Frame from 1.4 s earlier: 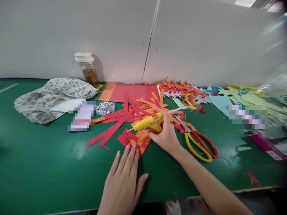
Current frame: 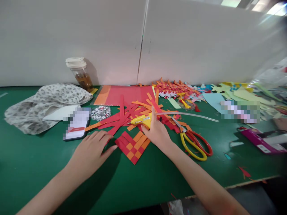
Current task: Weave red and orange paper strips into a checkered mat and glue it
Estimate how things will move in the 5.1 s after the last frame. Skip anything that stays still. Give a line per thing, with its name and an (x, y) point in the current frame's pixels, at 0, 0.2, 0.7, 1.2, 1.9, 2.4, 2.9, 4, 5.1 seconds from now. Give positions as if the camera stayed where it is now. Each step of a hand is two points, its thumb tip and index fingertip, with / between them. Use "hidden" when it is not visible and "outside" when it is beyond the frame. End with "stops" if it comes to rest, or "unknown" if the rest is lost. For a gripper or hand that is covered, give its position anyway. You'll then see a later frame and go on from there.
red and orange woven paper mat: (133, 146) (134, 147) (134, 147) (132, 146) (132, 147) (130, 147) (129, 147) (122, 144) (123, 147)
left hand: (115, 145)/(113, 140) (122, 144)/(116, 142) (124, 139)/(121, 136) (121, 136)/(120, 133) (126, 143)/(121, 135) (125, 142)/(119, 136) (124, 140)/(116, 137) unknown
right hand: (144, 125)/(152, 107) (143, 125)/(153, 108) (124, 141)/(126, 139) (124, 146)/(127, 144) (124, 137)/(128, 140) (124, 136)/(128, 141) (124, 135)/(124, 134) (125, 144)/(127, 125) (129, 143)/(127, 126)

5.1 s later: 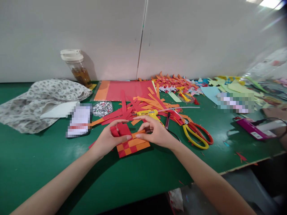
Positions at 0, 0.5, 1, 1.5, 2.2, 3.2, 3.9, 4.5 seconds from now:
yellow hot glue gun: (151, 114) (151, 114) (151, 114) (151, 114) (151, 114) (151, 114) (149, 115) (156, 110)
red and orange woven paper mat: (131, 142) (129, 135) (130, 138) (129, 138) (129, 140) (132, 144) (135, 143) (135, 143)
left hand: (133, 136)/(129, 122) (130, 131)/(125, 120) (129, 131)/(127, 132) (128, 130)/(126, 129) (131, 138)/(128, 131) (130, 139)/(127, 121) (137, 144)/(129, 146) (136, 142)/(132, 138)
right hand: (137, 137)/(134, 120) (138, 140)/(134, 119) (135, 137)/(134, 120) (135, 144)/(133, 120) (139, 145)/(134, 119) (150, 126)/(143, 112) (149, 119)/(155, 107) (158, 117)/(162, 105)

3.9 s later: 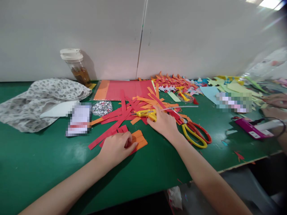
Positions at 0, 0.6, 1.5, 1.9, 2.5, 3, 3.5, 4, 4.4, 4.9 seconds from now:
yellow hot glue gun: (148, 114) (155, 109) (148, 122) (147, 125) (148, 125) (149, 125) (149, 124) (149, 125) (149, 124) (147, 126)
left hand: (136, 143)/(128, 145) (135, 141)/(131, 138) (128, 145)/(127, 144) (128, 145)/(127, 144) (127, 145)/(127, 143) (128, 145)/(128, 143) (128, 145)/(128, 143) stops
right hand: (148, 118)/(154, 107) (157, 116)/(161, 104) (151, 130)/(155, 113) (151, 132)/(151, 116) stops

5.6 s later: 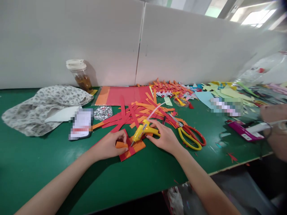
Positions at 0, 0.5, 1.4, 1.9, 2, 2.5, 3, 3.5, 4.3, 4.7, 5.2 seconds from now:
yellow hot glue gun: (144, 129) (146, 126) (149, 122) (150, 120) (150, 120) (151, 120) (151, 119) (153, 121) stops
red and orange woven paper mat: (132, 148) (132, 147) (133, 145) (132, 146) (132, 146) (132, 146) (133, 146) (132, 146) (131, 146) (132, 146) (131, 142)
left hand: (126, 147)/(124, 144) (126, 148)/(124, 144) (128, 153)/(124, 144) (131, 146)/(125, 143) (132, 145)/(125, 143) (133, 144)/(124, 144) (134, 144)/(125, 144) (133, 140)/(125, 143) (127, 132)/(126, 142) (132, 141)/(133, 138) (131, 150)/(128, 150)
right hand: (149, 134)/(149, 119) (150, 133)/(151, 118) (152, 129)/(155, 115) (151, 126)/(158, 114) (151, 125)/(158, 114) (152, 125)/(159, 114) (153, 125)/(160, 113) (156, 123)/(162, 113) (138, 130)/(131, 127) (157, 115)/(161, 111) (170, 114)/(162, 117)

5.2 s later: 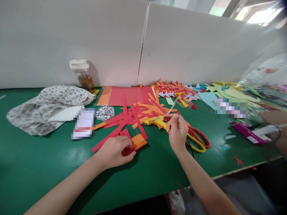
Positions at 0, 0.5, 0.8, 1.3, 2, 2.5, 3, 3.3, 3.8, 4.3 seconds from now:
red and orange woven paper mat: (134, 143) (138, 147) (135, 142) (135, 140) (136, 148) (136, 147) (135, 144) (136, 142) (136, 141) (136, 144)
long red paper strip: (139, 122) (178, 170) (167, 174) (170, 181) hidden hidden (177, 161) stops
left hand: (134, 151)/(130, 151) (128, 135)/(124, 141) (127, 135)/(126, 142) (128, 137)/(121, 139) (136, 146)/(136, 140) (138, 147)/(137, 136) (139, 146)/(138, 135) (138, 150)/(136, 135) (139, 148)/(136, 134) (138, 147)/(138, 139)
right hand: (174, 115)/(166, 118) (169, 116)/(159, 125) (168, 117)/(159, 125) (154, 153)/(148, 148) (145, 137)/(146, 124) (140, 134)/(142, 125) (137, 137)/(141, 126) (139, 134)/(144, 125) stops

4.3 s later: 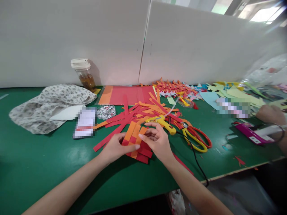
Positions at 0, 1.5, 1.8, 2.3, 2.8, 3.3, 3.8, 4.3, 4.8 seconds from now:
yellow hot glue gun: (160, 121) (160, 121) (160, 121) (160, 121) (157, 121) (156, 120) (148, 127) stops
red and orange woven paper mat: (137, 144) (136, 150) stops
left hand: (139, 146)/(139, 139) (136, 146)/(134, 143) (136, 146)/(135, 140) (136, 146)/(132, 141) (136, 146)/(133, 146) (134, 146)/(131, 148) (131, 147)/(130, 151) stops
right hand: (140, 135)/(145, 126) (143, 137)/(140, 137) (160, 121)/(158, 119) (141, 137)/(137, 134) (156, 124)/(160, 116) (158, 126)/(162, 116) (154, 132)/(154, 124) stops

